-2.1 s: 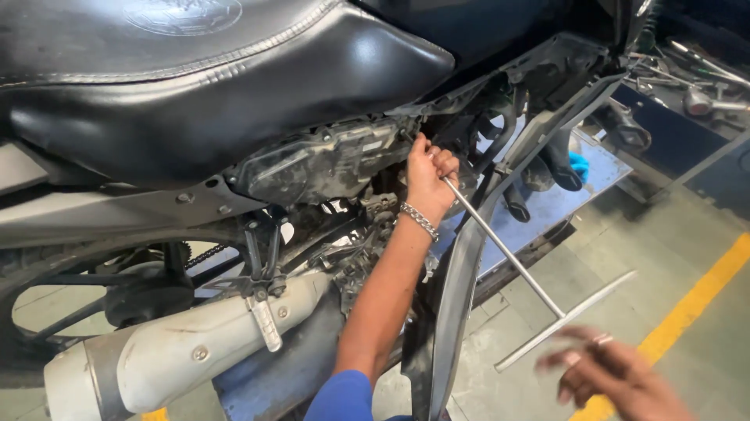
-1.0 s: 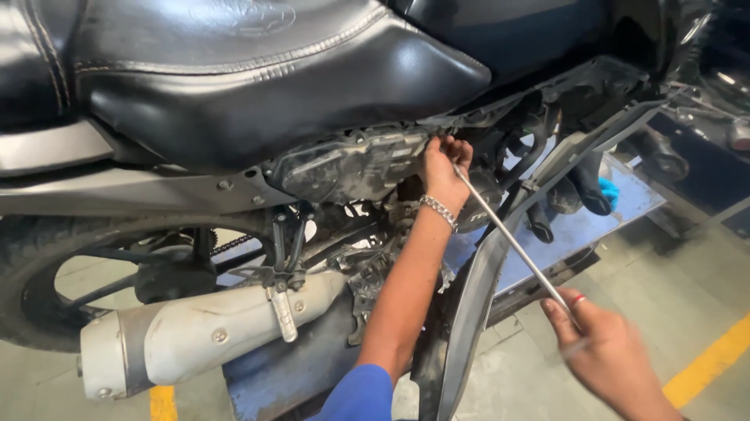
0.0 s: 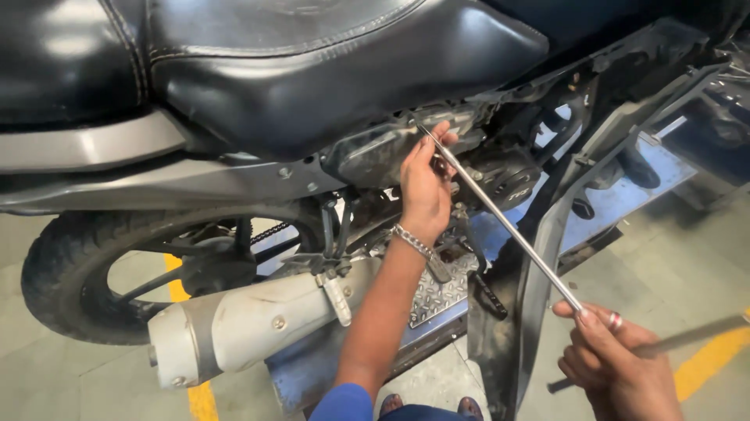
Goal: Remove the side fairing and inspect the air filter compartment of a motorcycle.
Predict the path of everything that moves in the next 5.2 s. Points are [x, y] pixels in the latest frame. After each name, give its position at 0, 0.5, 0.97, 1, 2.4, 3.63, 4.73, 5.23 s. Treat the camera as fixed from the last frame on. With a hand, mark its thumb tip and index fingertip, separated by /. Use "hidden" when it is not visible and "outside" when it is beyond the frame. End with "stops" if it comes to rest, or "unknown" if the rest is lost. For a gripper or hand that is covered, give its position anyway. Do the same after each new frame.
metal T-handle wrench: [516, 236] [500, 234] [492, 229] [491, 229] [529, 244] [527, 266] [557, 253] [659, 299]
left hand: [426, 137]/[445, 125] [421, 136]/[436, 125] [416, 133]/[431, 125] [415, 134]/[430, 126] [488, 162]/[495, 189] [434, 129]/[451, 148] [439, 117]/[447, 115] [450, 114]/[447, 122]
right hand: [583, 318]/[561, 314] [566, 321]/[546, 319] [563, 317]/[534, 316] [561, 314]/[534, 314] outside outside [656, 384]/[637, 339] [735, 379]/outside

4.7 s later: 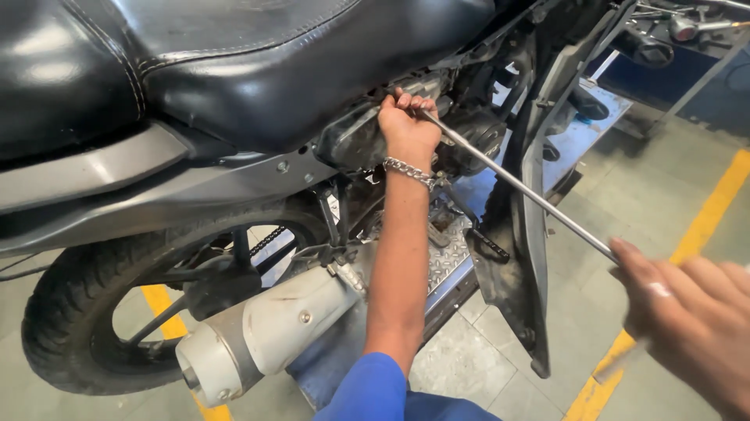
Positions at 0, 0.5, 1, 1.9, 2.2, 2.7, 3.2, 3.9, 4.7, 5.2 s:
metal T-handle wrench: [527, 192] [623, 201] [540, 211] [418, 227] [403, 228] [418, 269] [428, 224] [426, 239] [437, 239] [464, 210]
left hand: [392, 96]/[399, 92] [401, 93]/[399, 101] [389, 161]/[389, 152] [323, 146]/[341, 133] [312, 148]/[330, 137] [378, 214]/[409, 225] [383, 166]/[398, 197] [360, 161]/[366, 186] [323, 143]/[338, 157] [318, 123]/[339, 136]
right hand: [637, 277]/[614, 241] [699, 250]/[707, 200] [664, 316]/[655, 288] [476, 285]/[455, 274] [464, 280]/[435, 277] [460, 316]/[447, 294] unknown

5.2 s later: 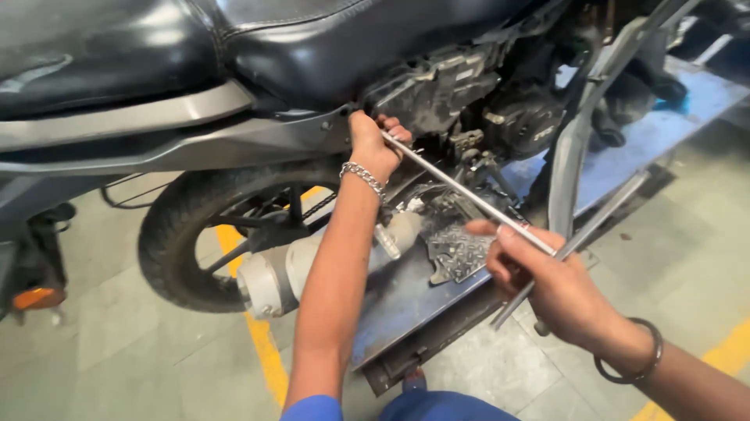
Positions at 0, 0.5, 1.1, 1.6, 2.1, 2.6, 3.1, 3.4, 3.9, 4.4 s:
metal T-handle wrench: [475, 200] [495, 202] [479, 184] [535, 226] [498, 215] [488, 225] [478, 220] [480, 221] [463, 238] [466, 244]
left hand: [362, 110]/[377, 122] [375, 142]/[373, 110] [380, 115]/[382, 113] [391, 124]/[387, 121] [416, 157]/[427, 175] [423, 168]/[435, 168] [417, 166]/[430, 166] [417, 168]/[430, 170] stops
right hand: [503, 240]/[470, 235] [527, 222]/[495, 236] [543, 225]/[515, 228] [616, 273]/[575, 278] [563, 243]/[520, 253] [537, 260]/[507, 259] [530, 256]/[502, 260] [531, 258]/[506, 262] [499, 275]/[462, 274] [505, 296]/[494, 291]

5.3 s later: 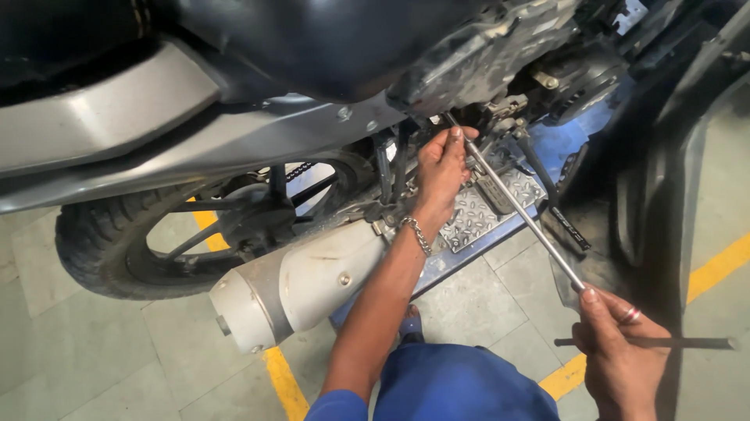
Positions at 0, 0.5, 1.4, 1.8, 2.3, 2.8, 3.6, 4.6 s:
metal T-handle wrench: [534, 228] [536, 228] [539, 231] [518, 220] [500, 187] [529, 212] [516, 228] [514, 228]
left hand: [458, 130]/[477, 137] [462, 133]/[481, 140] [466, 152]/[488, 162] [510, 174]/[520, 204] [513, 166]/[524, 194] [521, 168]/[514, 198] [472, 137]/[466, 177] [469, 130]/[464, 170]
right hand: [587, 295]/[583, 291] [591, 298]/[586, 297] [574, 291]/[593, 273] [575, 297]/[565, 266] unknown

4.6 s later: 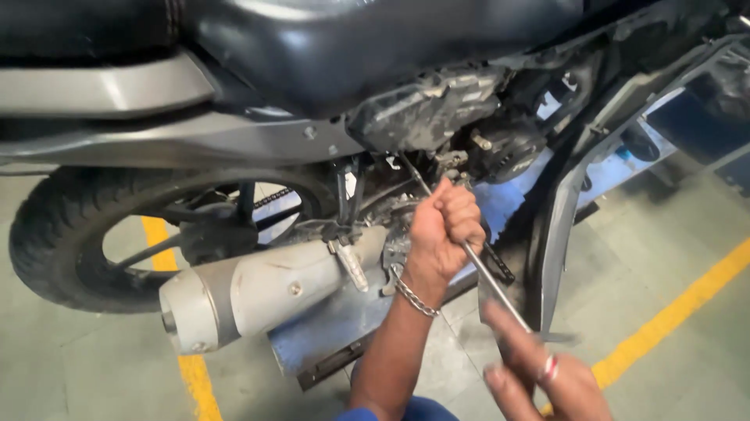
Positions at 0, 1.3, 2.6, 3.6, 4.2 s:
metal T-handle wrench: [478, 264] [482, 256] [494, 260] stops
left hand: [447, 173]/[438, 206] [432, 163]/[429, 194] [473, 196]/[472, 231] [453, 180]/[452, 214] [447, 171]/[447, 203]
right hand: [506, 372]/[500, 313] [568, 385]/[560, 357] [619, 335]/[617, 297] [538, 393]/[516, 346] [593, 342]/[567, 313]

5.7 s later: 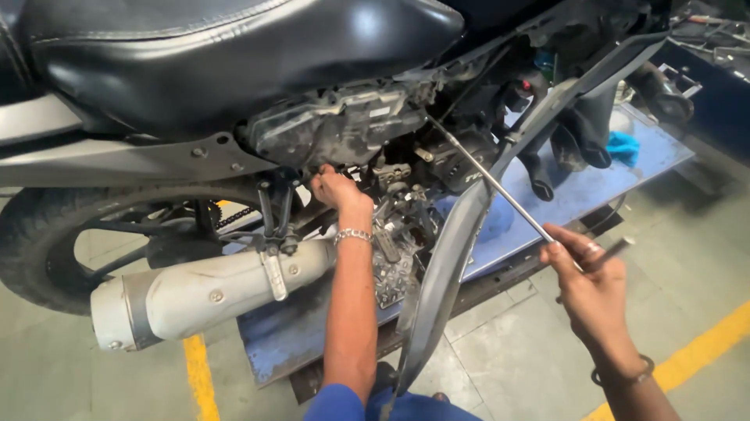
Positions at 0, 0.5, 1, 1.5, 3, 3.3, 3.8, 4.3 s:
metal T-handle wrench: [510, 199] [497, 188] [494, 186] [492, 203] [491, 200] [493, 213] [495, 206] [501, 206]
left hand: [329, 169]/[330, 169] [323, 172]/[323, 178] [325, 168]/[327, 174] [318, 170]/[333, 177] [319, 181]/[336, 183] [328, 180]/[327, 187] [322, 182]/[333, 188] [324, 184]/[329, 188]
right hand: [553, 247]/[548, 231] [540, 229]/[533, 213] [542, 220]/[510, 216] [517, 247]/[508, 242] [515, 267]/[517, 243] [506, 237]/[512, 249] [506, 231]/[527, 234] [515, 232]/[537, 231]

